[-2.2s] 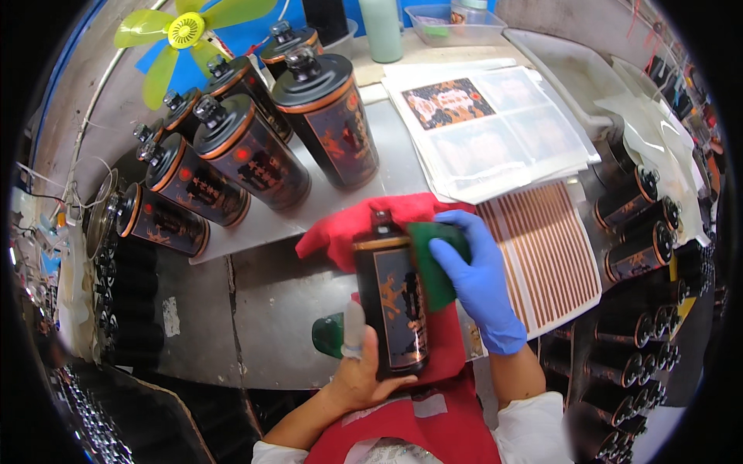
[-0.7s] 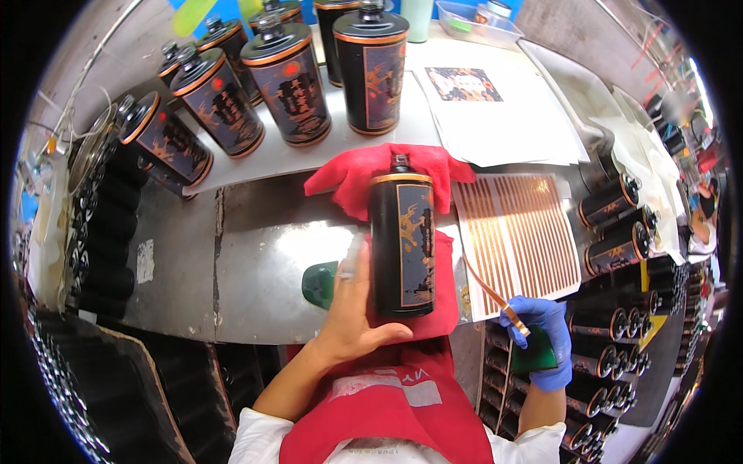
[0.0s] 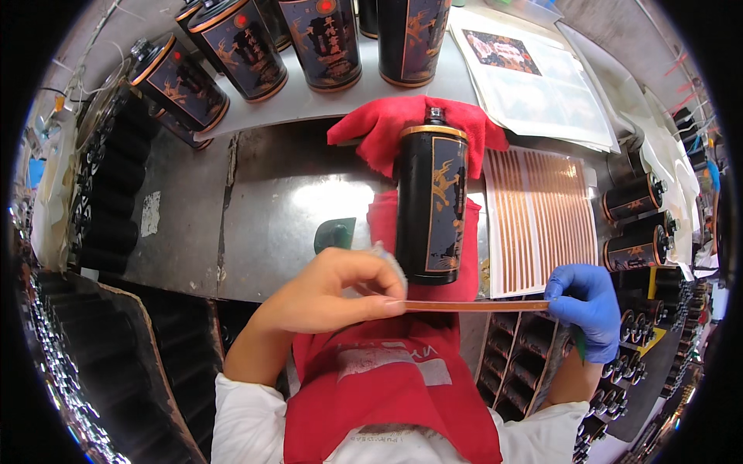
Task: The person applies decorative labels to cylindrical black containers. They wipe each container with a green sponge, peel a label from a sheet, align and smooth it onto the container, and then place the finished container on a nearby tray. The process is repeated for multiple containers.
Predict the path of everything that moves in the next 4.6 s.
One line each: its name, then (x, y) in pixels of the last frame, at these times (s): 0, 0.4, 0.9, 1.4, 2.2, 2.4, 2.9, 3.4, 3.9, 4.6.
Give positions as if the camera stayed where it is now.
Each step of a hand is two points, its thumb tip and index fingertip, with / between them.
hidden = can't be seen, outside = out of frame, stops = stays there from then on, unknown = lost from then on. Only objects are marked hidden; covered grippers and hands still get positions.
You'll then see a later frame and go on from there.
green wiping pad: (577, 340) (557, 316) (556, 310) (553, 305) (543, 296) (534, 300) (514, 311) (493, 319) (494, 316) (486, 323)
thin copper strip: (476, 306) (468, 283) (471, 280) (472, 280) (475, 278) (444, 285) (437, 286) (423, 285) stops
left hand: (400, 309)/(396, 306) (394, 287)/(391, 286) (403, 280)/(397, 282) (401, 281)/(386, 268) (448, 303)/(457, 236) (424, 281)/(410, 215) (438, 280)/(446, 217) (433, 300)/(406, 211) (434, 282)/(437, 211) (436, 289)/(433, 201)
right hand: (548, 305)/(550, 300) (538, 277)/(539, 282) (540, 272)/(541, 277) (538, 266)/(539, 272) (522, 264)/(523, 268) (508, 267)/(510, 270) (484, 275)/(485, 277) (457, 281)/(456, 283) stops

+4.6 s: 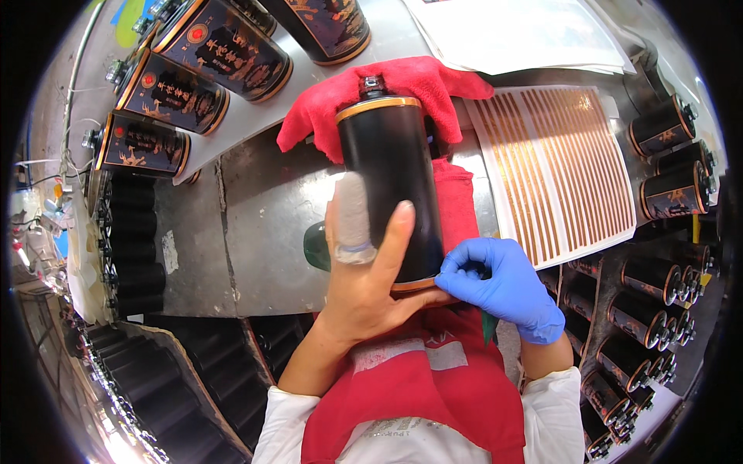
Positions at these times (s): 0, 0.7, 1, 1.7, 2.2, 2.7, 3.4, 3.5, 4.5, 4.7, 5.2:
green wiping pad: (489, 322) (491, 315) (515, 270) (494, 296) (463, 288) (462, 287) (459, 289) (462, 288) (499, 282) (503, 308) (395, 394)
thin copper strip: (413, 285) (411, 286) (415, 286) (424, 284) (397, 279) (401, 282) (396, 283) (397, 283) (388, 285) stops
left hand: (430, 285)/(383, 198) (410, 286)/(351, 196) (445, 311)/(357, 195) (424, 279)/(408, 205) (381, 269)/(351, 212) (393, 279)/(346, 207) (394, 272)/(336, 208) (392, 271)/(331, 207) (350, 317)/(296, 209) (227, 294)/(264, 204) (291, 406)/(302, 419)
right hand: (441, 278)/(446, 278) (442, 270)/(447, 268) (506, 212)/(491, 220) (485, 286)/(501, 256) (462, 279)/(471, 252) (459, 277)/(471, 249) (459, 278)/(469, 251) (460, 277)/(471, 251) (500, 264)/(506, 244) (489, 264)/(486, 269) (330, 359)/(335, 347)

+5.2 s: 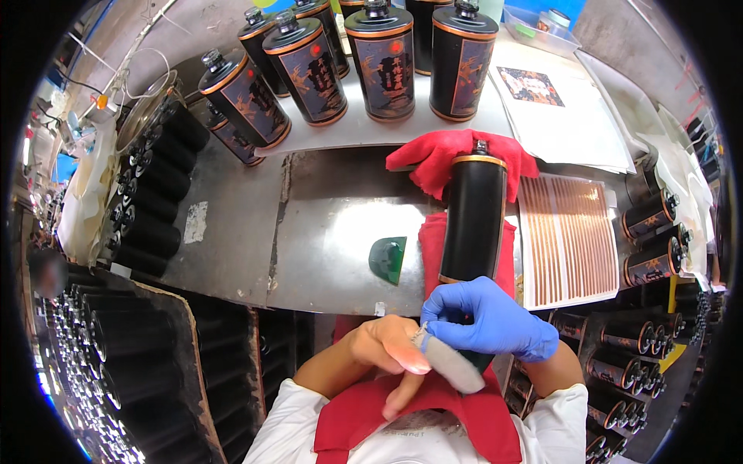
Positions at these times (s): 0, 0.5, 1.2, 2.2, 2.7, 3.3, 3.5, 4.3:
black bottle with label and copper trim: (474, 218) (474, 218) (474, 218) (288, 189) (277, 182) stops
green wiping pad: (476, 360) (431, 330) (541, 173) (313, 182) (320, 181) (551, 236) (579, 175) (587, 218)
thin copper strip: (453, 281) (453, 281) (453, 281) (314, 229) (307, 218) stops
black cylindrical bottle: (151, 235) (151, 235) (151, 235) (151, 235) (144, 228) (193, 249) (316, 240) (474, 220)
purple and orange decorative label: (531, 86) (531, 86) (531, 86) (531, 86) (531, 86) (531, 86) (531, 86) (571, 155)
left hand: (393, 367)/(430, 363) (325, 323)/(394, 227) (353, 262)/(367, 282) (201, 247)/(191, 231) (163, 211)/(141, 248) (202, 236)/(172, 259) (333, 282)/(297, 220) (482, 242)/(439, 188)
right hand: (428, 329)/(425, 324) (418, 300)/(421, 277) (507, 128)/(500, 129) (269, 155)/(283, 146) (290, 160)/(286, 138) (525, 188)/(520, 188) (574, 132)/(568, 121) (598, 175)/(593, 185)

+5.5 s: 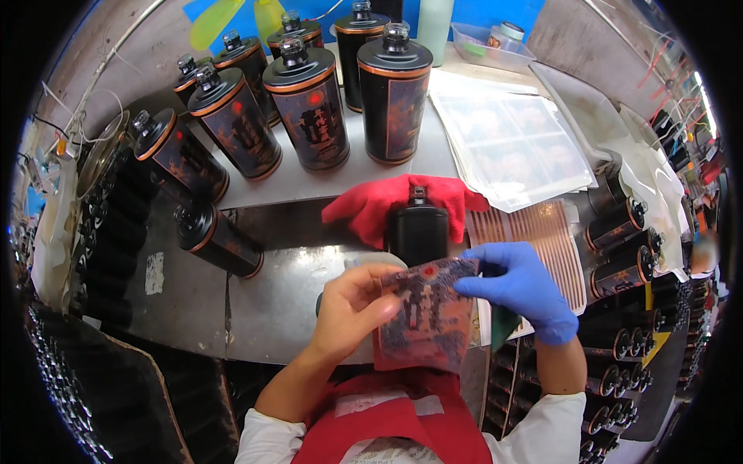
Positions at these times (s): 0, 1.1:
green wiping pad: (503, 325) (472, 278)
purple and orange decorative label: (426, 316) (418, 280)
left hand: (392, 296)/(405, 270) (375, 240)/(368, 221)
right hand: (459, 285)/(455, 270) (458, 227)/(456, 228)

